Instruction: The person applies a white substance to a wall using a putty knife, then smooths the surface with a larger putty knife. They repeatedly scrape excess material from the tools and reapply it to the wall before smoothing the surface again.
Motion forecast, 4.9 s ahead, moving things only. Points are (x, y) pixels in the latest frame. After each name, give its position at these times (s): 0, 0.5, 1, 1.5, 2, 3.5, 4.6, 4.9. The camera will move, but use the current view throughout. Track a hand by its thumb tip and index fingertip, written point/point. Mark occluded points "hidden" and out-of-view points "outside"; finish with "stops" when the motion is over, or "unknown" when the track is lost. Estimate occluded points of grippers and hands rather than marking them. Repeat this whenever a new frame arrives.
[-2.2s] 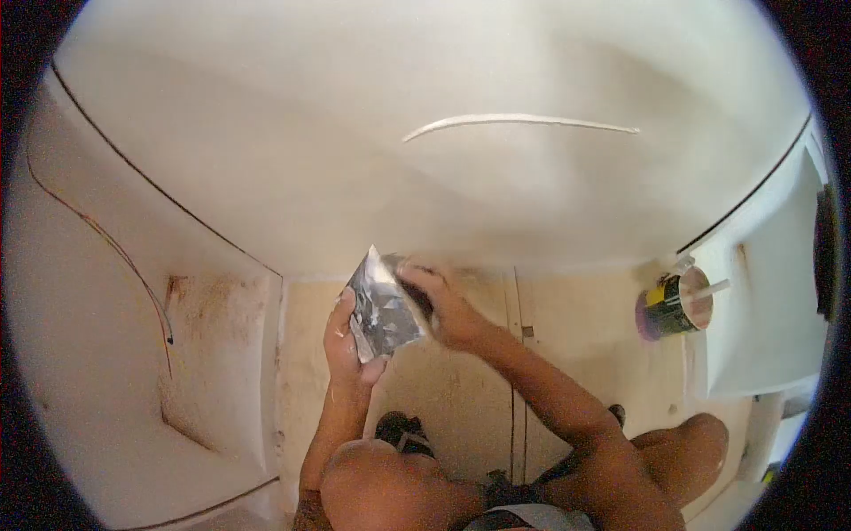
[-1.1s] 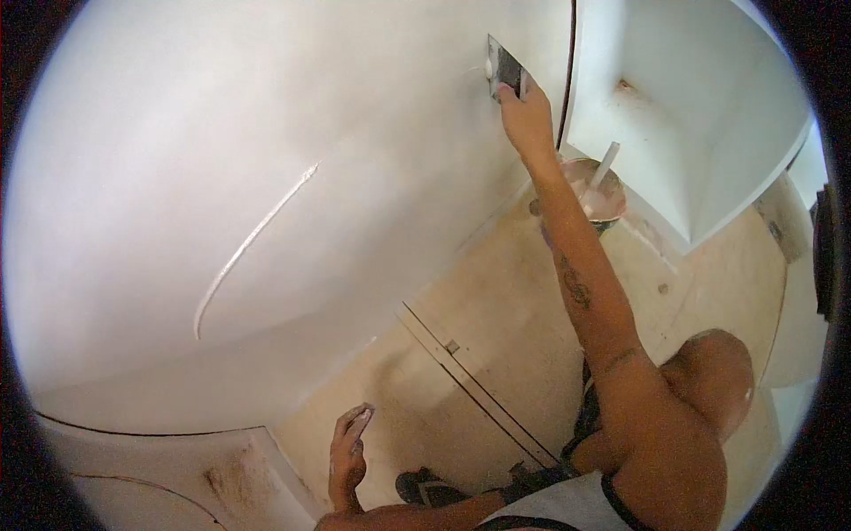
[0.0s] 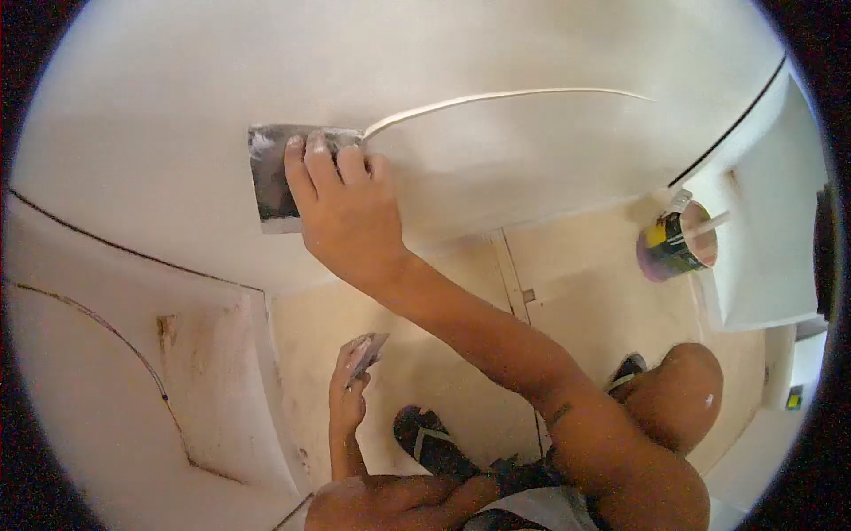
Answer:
dark metal putty blade: (300, 178) (381, 338) (500, 246) (673, 162) (700, 120) (331, 209) (529, 258) (673, 159)
shiny silver putty blade: (366, 360) (344, 333) (426, 275) (495, 330) (460, 351) (358, 353) (427, 287) (469, 344)
left hand: (364, 369)/(368, 338) (316, 325)/(329, 311) (430, 298)/(434, 257) (470, 351)/(513, 333) (450, 379)/(474, 345) (346, 368)/(345, 344) (409, 323)/(457, 305) (457, 359)/(489, 349)
right hand: (312, 190)/(309, 141) (379, 340)/(340, 306) (522, 248)/(504, 233) (671, 174)/(664, 172) (699, 133)/(707, 121) (338, 220)/(325, 181) (548, 256)/(522, 247) (668, 165)/(663, 166)

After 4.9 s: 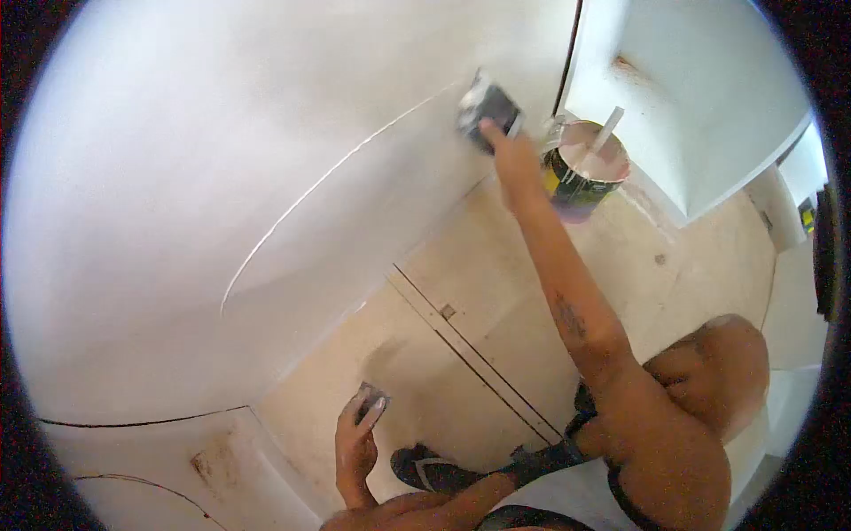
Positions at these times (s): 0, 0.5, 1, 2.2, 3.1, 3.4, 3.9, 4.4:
dark metal putty blade: (489, 112) (460, 96) (465, 89) (237, 374) (351, 331) (494, 140) (478, 108) (437, 136)
shiny silver putty blade: (371, 402) (372, 410) (371, 413) (301, 443) (316, 383) (378, 396) (386, 401) (362, 412)
left hand: (372, 416)/(387, 401) (370, 427)/(386, 406) (369, 433)/(382, 405) (277, 455)/(281, 437) (314, 406)/(322, 382) (375, 416)/(392, 396) (379, 424)/(400, 399) (363, 432)/(373, 405)
right hand: (482, 124)/(488, 123) (473, 113)/(475, 85) (463, 111)/(469, 84) (253, 388)/(233, 364) (359, 328)/(355, 334) (487, 154)/(495, 148) (481, 121)/(483, 100) (434, 156)/(436, 122)

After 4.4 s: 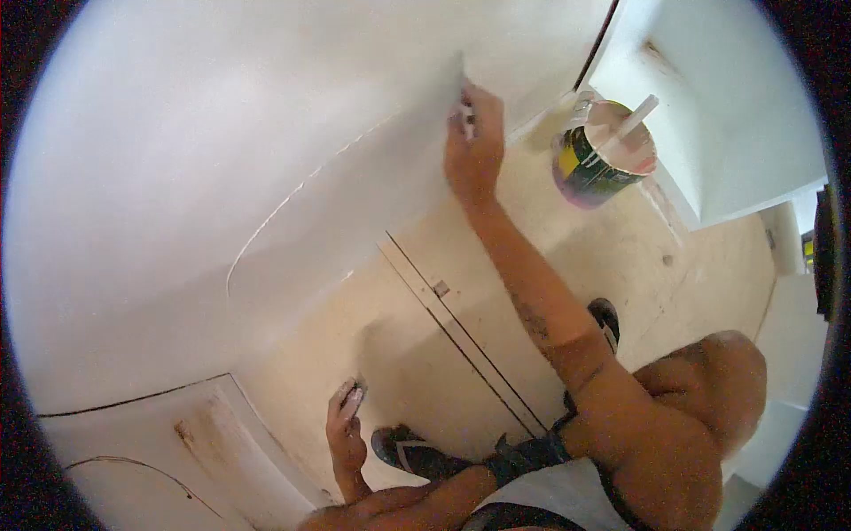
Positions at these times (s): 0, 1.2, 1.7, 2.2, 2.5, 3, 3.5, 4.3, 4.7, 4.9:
dark metal putty blade: (464, 96) (265, 409) (304, 333) (501, 137) (535, 71) (534, 78) (371, 180) (225, 342) (290, 422) (323, 330)
shiny silver putty blade: (354, 397) (287, 422) (248, 399) (349, 370) (352, 387) (352, 383) (335, 409) (270, 426) (268, 399) (288, 406)
left hand: (355, 418)/(366, 391) (268, 426)/(272, 411) (250, 413)/(228, 390) (348, 390)/(367, 368) (355, 410)/(366, 379) (354, 411)/(364, 373) (341, 431)/(342, 399) (269, 445)/(261, 420) (257, 410)/(266, 397) (255, 413)/(263, 387)
right hand: (457, 118)/(465, 80) (274, 411)/(237, 400) (313, 337)/(307, 330) (494, 146)/(493, 141) (529, 87)/(538, 77) (532, 91)/(539, 71) (370, 208)/(375, 159) (239, 342)/(211, 327) (301, 425)/(265, 419) (339, 346)/(304, 335)

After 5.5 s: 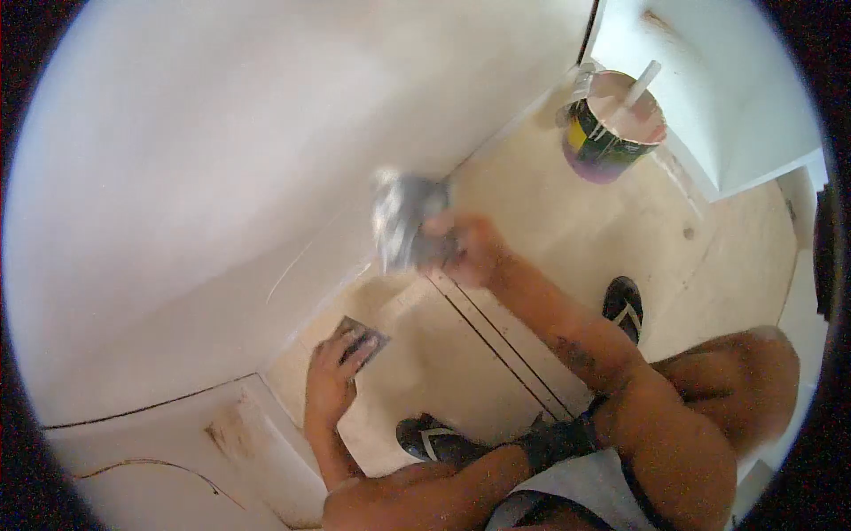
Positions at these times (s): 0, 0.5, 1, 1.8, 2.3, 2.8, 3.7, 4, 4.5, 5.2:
dark metal putty blade: (415, 222) (528, 51) (453, 111) (250, 324) (304, 416) (542, 45) (314, 251) (297, 296) (357, 406) (367, 336)
shiny silver putty blade: (359, 342) (367, 372) (362, 403) (314, 447) (293, 411) (357, 398) (354, 403) (353, 406) (346, 410) (333, 367)
left hand: (344, 368)/(371, 342) (362, 390)/(378, 370) (359, 422)/(369, 402) (319, 458)/(306, 441) (282, 417)/(287, 400) (321, 402)/(332, 381) (335, 411)/(340, 392) (333, 414)/(337, 400) (340, 413)/(340, 401) (339, 378)/(319, 358)
right hand: (437, 222)/(420, 227) (524, 64)/(534, 50) (442, 133)/(453, 106) (260, 343)/(249, 309) (318, 416)/(281, 408) (527, 63)/(546, 46) (327, 272)/(313, 235) (311, 302)/(290, 278) (363, 403)/(332, 395) (376, 329)/(366, 328)

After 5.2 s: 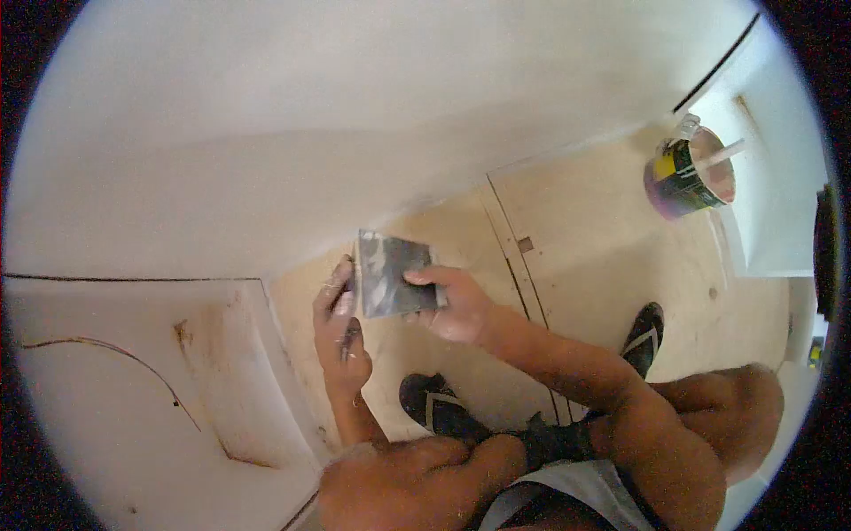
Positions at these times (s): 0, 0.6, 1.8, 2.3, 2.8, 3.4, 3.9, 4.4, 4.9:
dark metal putty blade: (398, 276) (614, 274) (783, 158) (794, 157) (764, 124) hidden hidden (776, 144) (790, 123)
shiny silver putty blade: (351, 299) (500, 198) hidden hidden hidden hidden hidden (818, 253) (811, 227)
left hand: (350, 316)/(339, 280) (483, 191)/(498, 175) unknown
right hand: (414, 272)/(399, 267) (589, 283)/(614, 249) (728, 296)/(743, 257) (736, 299)/(740, 265) (716, 276)/(705, 248) (679, 313)/(658, 301) (676, 349)/(654, 344) (790, 147)/(770, 141) (791, 175)/(794, 134)

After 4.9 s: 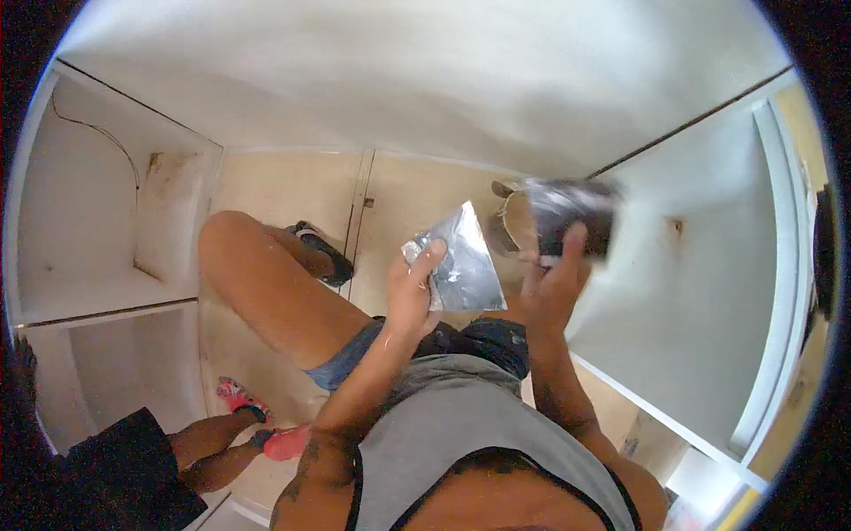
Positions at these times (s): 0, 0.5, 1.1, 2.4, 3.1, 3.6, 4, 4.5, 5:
dark metal putty blade: (572, 220) (537, 258) (521, 254) (552, 266) (561, 266) (529, 216) (518, 228) (564, 234) (595, 278)
shiny silver putty blade: (457, 263) (433, 229) (467, 259) (538, 252) (477, 233) (474, 232) (473, 233) (493, 238) (488, 243)
left hand: (435, 240)/(446, 235) (410, 230)/(421, 227) (465, 278)/(461, 257) (535, 258)/(535, 250) (477, 227)/(478, 231) (469, 227)/(470, 229) (470, 230)/(467, 235) (484, 221)/(493, 221) (480, 224)/(488, 227)
right hand: (541, 254)/(568, 228) (547, 269)/(558, 252) (518, 261)/(529, 238) (553, 290)/(559, 263) (569, 260)/(564, 264) (525, 225)/(528, 222) (518, 230)/(521, 225) (571, 250)/(575, 235) (586, 292)/(600, 281)

